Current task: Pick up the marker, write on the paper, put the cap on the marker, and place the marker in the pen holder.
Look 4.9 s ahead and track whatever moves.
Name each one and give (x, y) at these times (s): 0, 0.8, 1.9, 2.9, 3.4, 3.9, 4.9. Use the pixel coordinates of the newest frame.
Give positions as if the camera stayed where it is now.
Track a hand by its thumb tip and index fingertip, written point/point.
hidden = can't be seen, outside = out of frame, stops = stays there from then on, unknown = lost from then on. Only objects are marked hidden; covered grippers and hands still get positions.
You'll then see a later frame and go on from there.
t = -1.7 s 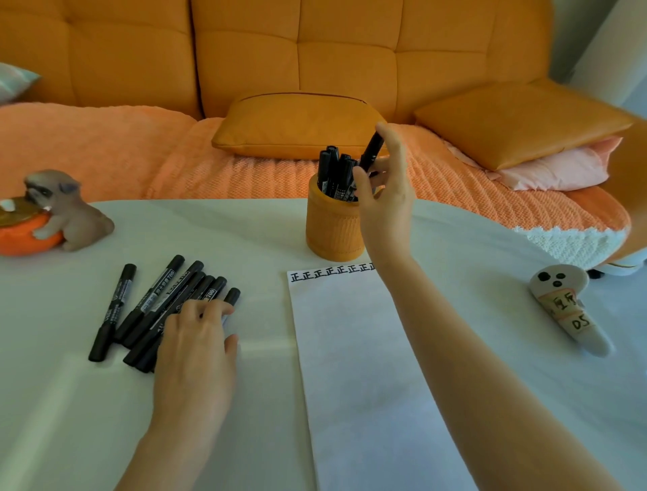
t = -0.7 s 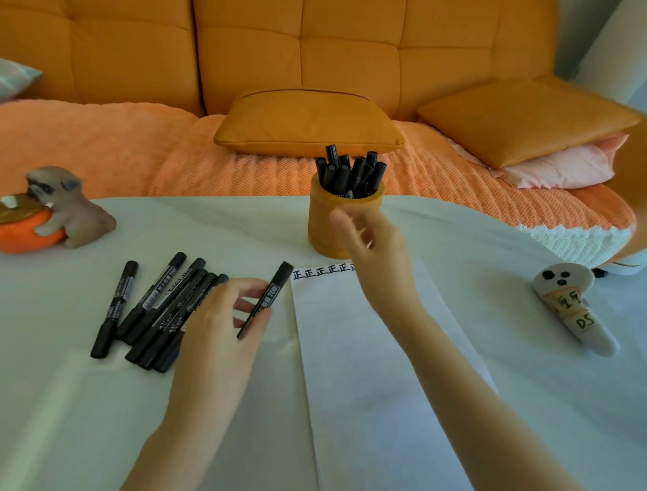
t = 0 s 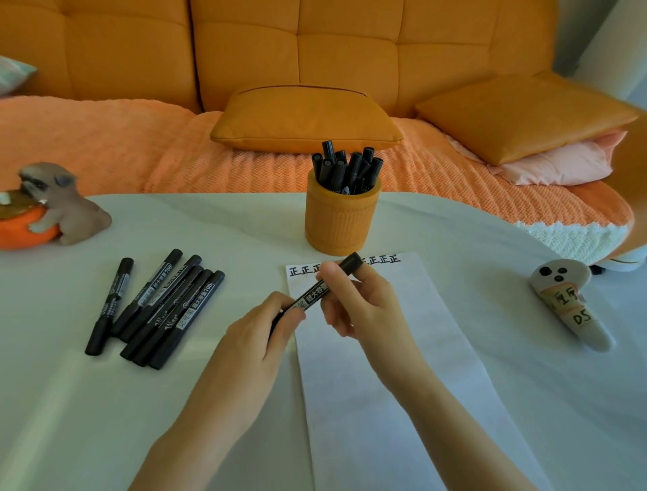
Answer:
black marker: (313, 294) (315, 298) (451, 248) (445, 250) (449, 250) stops
black marker cap: (278, 319) (272, 334) (296, 342) stops
left hand: (300, 307)/(304, 321) (320, 301)/(299, 334) (314, 346)/(314, 334) stops
right hand: (323, 265)/(321, 283) (319, 269)/(323, 290) (430, 239)/(424, 248) (422, 242)/(419, 253) (427, 242)/(421, 252) (425, 246)/(421, 256) (428, 244)/(426, 259)

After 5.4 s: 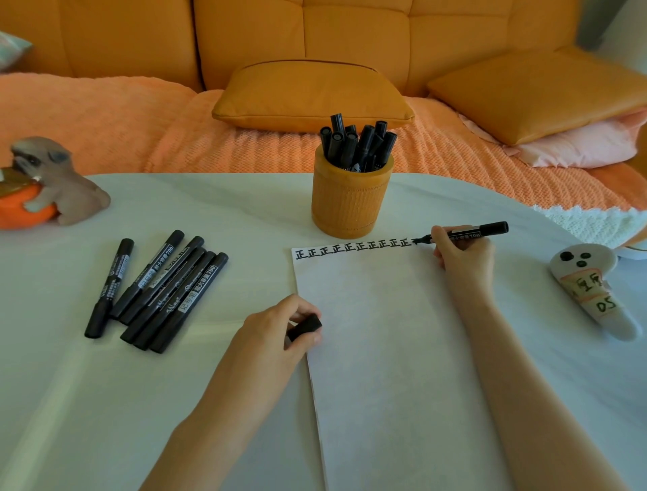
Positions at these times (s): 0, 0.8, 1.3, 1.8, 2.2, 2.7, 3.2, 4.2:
black marker: (461, 234) (461, 234) (470, 235) (478, 234) (462, 224) (387, 260) (352, 275) (326, 269)
black marker cap: (304, 326) (303, 327) (303, 326) (304, 326) (305, 312) (305, 304) (310, 300) (289, 291)
left hand: (322, 330)/(323, 319) (320, 332)/(321, 320) (321, 330)/(323, 320) (321, 331)/(322, 320) (324, 319)/(329, 306) (326, 312)/(312, 298) (328, 309)/(319, 301) (306, 291)/(311, 286)
right hand: (435, 228)/(433, 242) (436, 232)/(436, 244) (445, 232)/(444, 247) (454, 229)/(451, 242) (445, 197)/(429, 220) (365, 240)/(369, 269) (339, 253)/(344, 285) (342, 240)/(353, 296)

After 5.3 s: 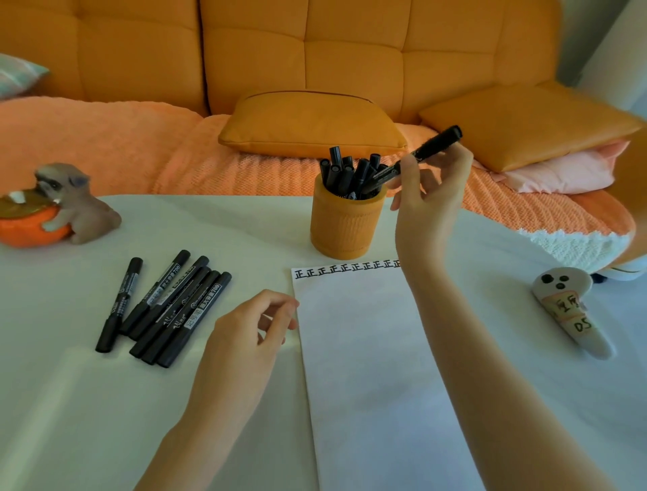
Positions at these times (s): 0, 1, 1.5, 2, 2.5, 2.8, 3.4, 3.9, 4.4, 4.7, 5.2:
black marker: (409, 161) (371, 180) (367, 185) stops
black marker: (194, 319) (194, 319) (194, 319) (225, 320) (293, 307) (300, 299) (292, 295) (361, 265) (340, 270) (337, 271) (335, 273)
black marker cap: hidden hidden hidden hidden hidden (267, 323) (259, 328) (277, 335) (288, 344) stops
left hand: (292, 306)/(300, 314) (280, 308)/(290, 309) (221, 326)/(217, 299) (222, 337)/(219, 305) (286, 323)/(283, 301) (279, 312)/(287, 322) (287, 309)/(283, 323) (293, 332)/(295, 314) (305, 348)/(313, 337) stops
right hand: (409, 157)/(429, 144) (360, 189)/(367, 156) (335, 294)/(319, 287) (323, 321)/(306, 317) (291, 283)/(288, 305) (298, 278)/(287, 300) (294, 275)/(282, 299) (344, 255)/(343, 262) (319, 263)/(318, 279) (315, 265)/(315, 278) (313, 268)/(313, 281)

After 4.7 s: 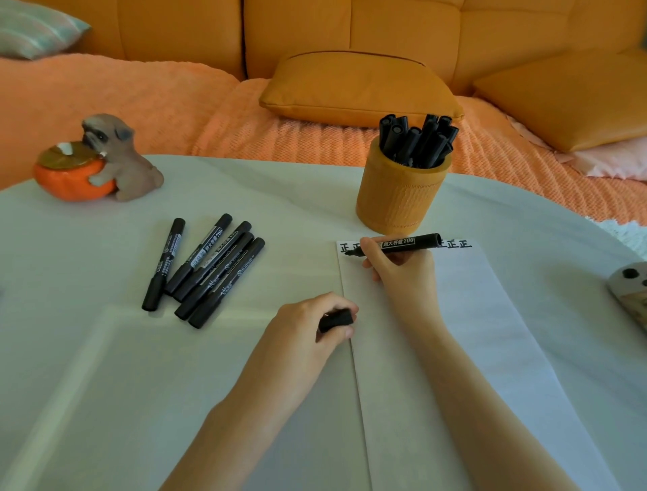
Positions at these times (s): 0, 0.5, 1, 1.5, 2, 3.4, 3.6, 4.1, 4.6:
black marker: (393, 246) (390, 248) (395, 247) (394, 250) (394, 249) (396, 249) (391, 251) (400, 250) (410, 246)
right hand: (366, 239)/(366, 252) (364, 242)/(363, 255) (369, 239)/(370, 257) (368, 246)/(367, 254) (367, 243)/(368, 257) (367, 246)/(369, 257) (365, 248)/(364, 254) (373, 246)/(375, 260) (382, 238)/(382, 254)

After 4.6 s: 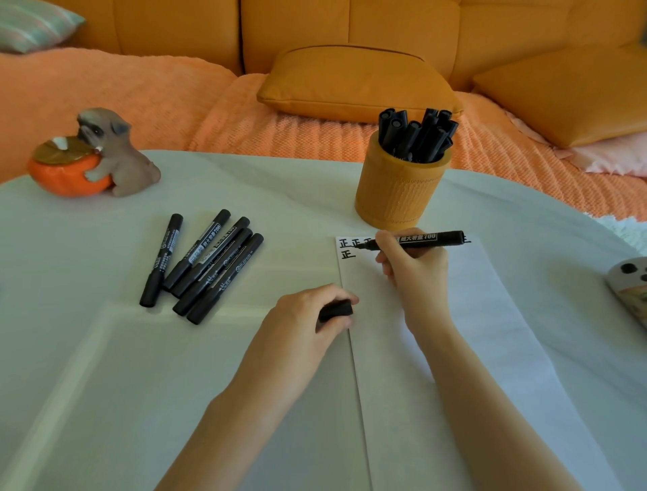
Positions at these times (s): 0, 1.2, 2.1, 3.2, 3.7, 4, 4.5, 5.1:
black marker: (409, 241) (378, 264) (344, 254) (512, 121) (444, 124) (432, 139) stops
black marker: (225, 278) (225, 278) (225, 278) (225, 278) (225, 278) (225, 278) (225, 278) (249, 290)
black marker cap: (336, 310) (331, 286) (304, 275) hidden hidden hidden hidden hidden
left hand: (355, 316)/(365, 303) (352, 290)/(344, 283) (330, 265)/(332, 269) (334, 272)/(345, 283) (331, 271)/(342, 279) (328, 271)/(339, 278) (266, 284)/(266, 260) (251, 297)/(246, 267)
right hand: (381, 233)/(381, 249) (364, 246)/(372, 268) (361, 231)/(370, 282) (512, 118)/(555, 98) (439, 132)/(456, 90) (437, 141)/(430, 109) (413, 220)/(399, 202) (381, 270)/(359, 262)

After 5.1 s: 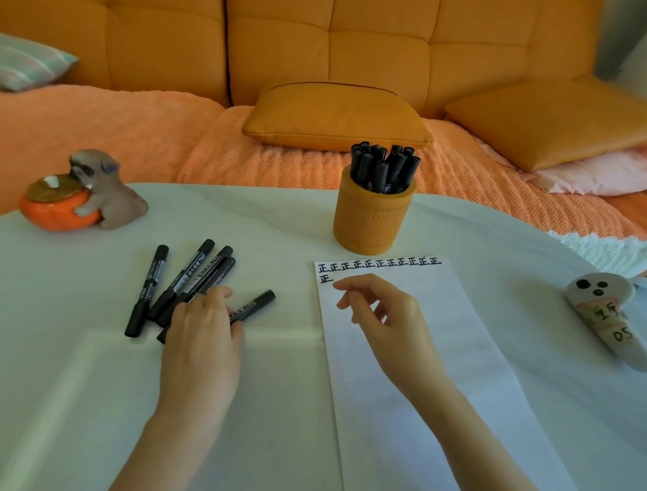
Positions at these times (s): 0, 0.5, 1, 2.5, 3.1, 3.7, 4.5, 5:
black marker: (231, 317) (295, 309) (322, 303) (386, 263) (379, 261) (374, 263) (377, 264) (381, 265)
black marker cap: hidden (270, 326) (288, 324) (297, 315) (317, 344) stops
left hand: (233, 323)/(228, 295) (298, 316)/(303, 305) (315, 310)/(308, 332) (306, 312)/(318, 308) (340, 349)/(345, 338) stops
right hand: (353, 294)/(332, 288) (325, 288)/(319, 283) (331, 276)/(324, 295) (372, 243)/(360, 260) (359, 254)/(366, 280) (353, 258)/(364, 278) (358, 259)/(367, 280) (360, 263)/(367, 275)

